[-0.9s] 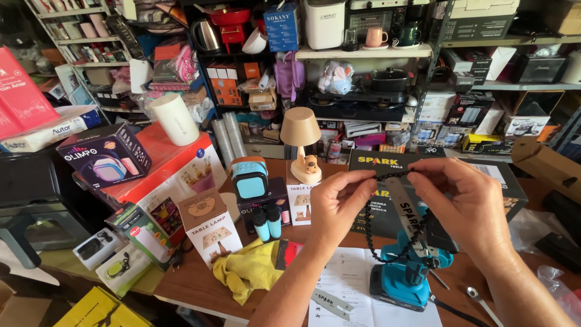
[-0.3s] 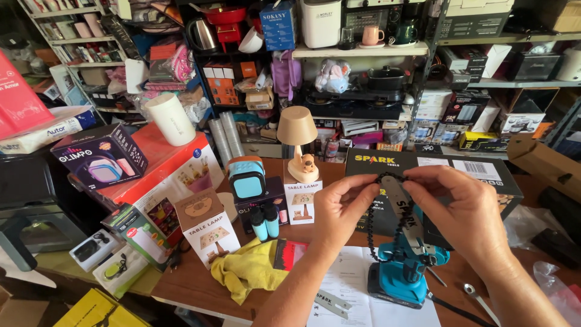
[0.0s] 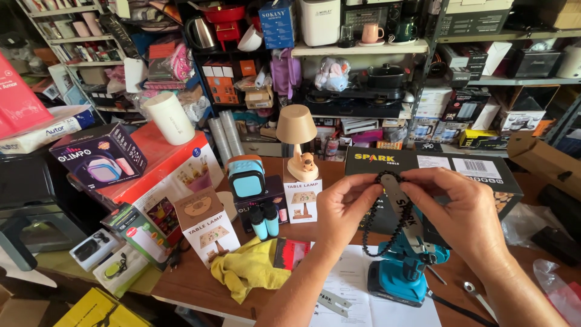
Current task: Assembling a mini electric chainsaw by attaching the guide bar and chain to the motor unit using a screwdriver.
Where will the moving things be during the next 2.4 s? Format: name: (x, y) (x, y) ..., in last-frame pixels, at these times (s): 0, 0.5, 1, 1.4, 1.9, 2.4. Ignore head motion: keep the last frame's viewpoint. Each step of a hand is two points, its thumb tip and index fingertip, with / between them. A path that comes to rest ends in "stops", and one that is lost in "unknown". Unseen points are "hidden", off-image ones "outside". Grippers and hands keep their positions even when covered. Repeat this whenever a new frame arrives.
black saw chain loop: (374, 214) (382, 217) (390, 219) (400, 220) (403, 220) (399, 232)
left hand: (379, 191)/(377, 179) (380, 196)/(378, 185) (386, 203)/(383, 191) (390, 210)/(388, 202) (394, 215)/(392, 206) (394, 221)/(387, 217)
right hand: (406, 190)/(403, 178) (409, 199)/(403, 177) (412, 203)/(409, 183) (416, 209)/(412, 184) (417, 213)/(413, 191) (425, 221)/(419, 198)

